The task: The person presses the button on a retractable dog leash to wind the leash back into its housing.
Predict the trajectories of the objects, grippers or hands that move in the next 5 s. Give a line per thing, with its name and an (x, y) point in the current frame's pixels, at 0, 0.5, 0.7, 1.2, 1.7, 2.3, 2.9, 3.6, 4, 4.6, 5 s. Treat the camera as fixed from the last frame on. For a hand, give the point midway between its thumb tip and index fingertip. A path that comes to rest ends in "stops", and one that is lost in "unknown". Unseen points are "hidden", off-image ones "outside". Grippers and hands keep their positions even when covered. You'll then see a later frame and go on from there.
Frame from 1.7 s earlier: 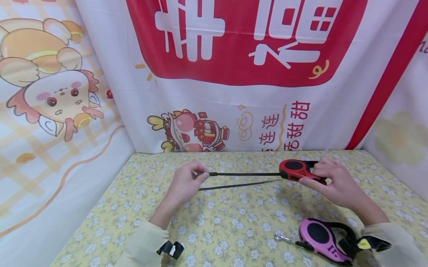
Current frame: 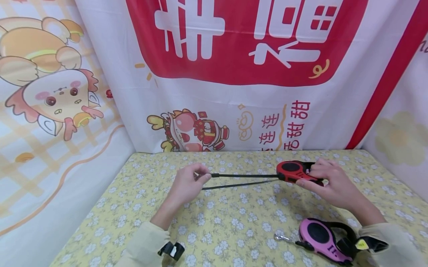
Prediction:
left hand: (207, 175) (207, 175) (208, 175) (209, 176) (209, 177) (210, 178) (210, 178) (213, 179) (214, 180) (215, 181) (217, 182)
right hand: (301, 187) (301, 187) (299, 187) (298, 187) (296, 187) (294, 187) (297, 188) (295, 188) stops

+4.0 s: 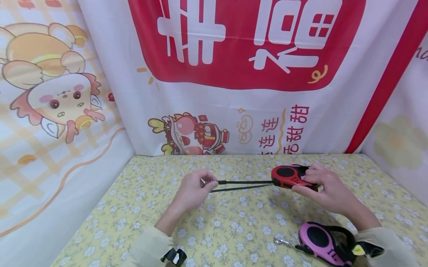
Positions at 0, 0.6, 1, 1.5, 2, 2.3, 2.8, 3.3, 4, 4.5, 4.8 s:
red retractable dog leash: (291, 177) (290, 177) (289, 178) (288, 178) (287, 178) (286, 179) (285, 179) (283, 180) stops
left hand: (214, 182) (215, 183) (217, 185) (219, 185) (219, 186) (221, 187) (220, 186) (222, 186) (224, 188) stops
right hand: (295, 192) (292, 191) (292, 192) (291, 192) (292, 193) (292, 194) (288, 194) (286, 194) stops

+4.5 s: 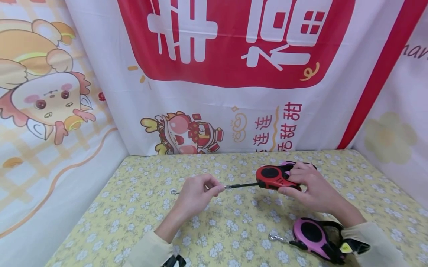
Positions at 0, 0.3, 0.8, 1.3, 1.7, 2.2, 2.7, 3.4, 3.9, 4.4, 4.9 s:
red retractable dog leash: (276, 177) (275, 177) (274, 178) (272, 178) (270, 178) (271, 176) (287, 178) (310, 197) (313, 200) stops
left hand: (219, 189) (219, 189) (223, 192) (225, 192) (225, 191) (227, 191) (236, 187) (263, 194) (268, 198) (225, 185) (193, 186)
right hand: (278, 192) (278, 192) (277, 192) (274, 192) (272, 192) (275, 191) (288, 193) (315, 211) (317, 211) (305, 177) (299, 174)

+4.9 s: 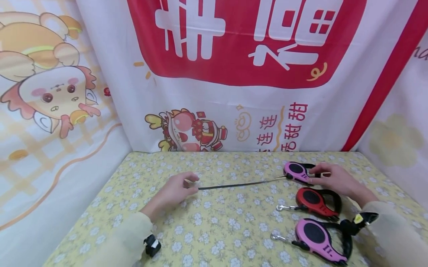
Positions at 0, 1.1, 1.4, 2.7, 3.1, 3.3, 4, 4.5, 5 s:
pink retractable dog leash: (300, 172) (300, 171) (305, 167) (317, 152) (313, 151) (312, 152) (307, 153) (304, 155) (302, 156)
left hand: (196, 184) (182, 180) (179, 172) (182, 159) (184, 158) (184, 158) (188, 160) (189, 160) (192, 161)
right hand: (303, 175) (302, 180) (307, 176) (313, 166) (310, 167) (309, 167) (304, 168) (302, 169) (301, 170)

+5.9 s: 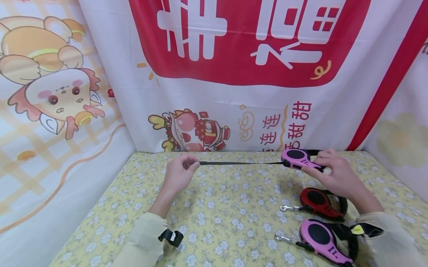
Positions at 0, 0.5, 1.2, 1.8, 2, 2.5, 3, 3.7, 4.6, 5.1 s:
pink retractable dog leash: (300, 159) (299, 160) (296, 162) (294, 162) (293, 162) (293, 163) (292, 164) (290, 165) stops
left hand: (196, 162) (197, 163) (199, 165) (201, 165) (201, 165) (202, 166) (202, 166) (203, 167) (206, 168) (207, 168)
right hand: (302, 172) (299, 171) (296, 174) (293, 174) (292, 174) (291, 174) (292, 175) (293, 178) stops

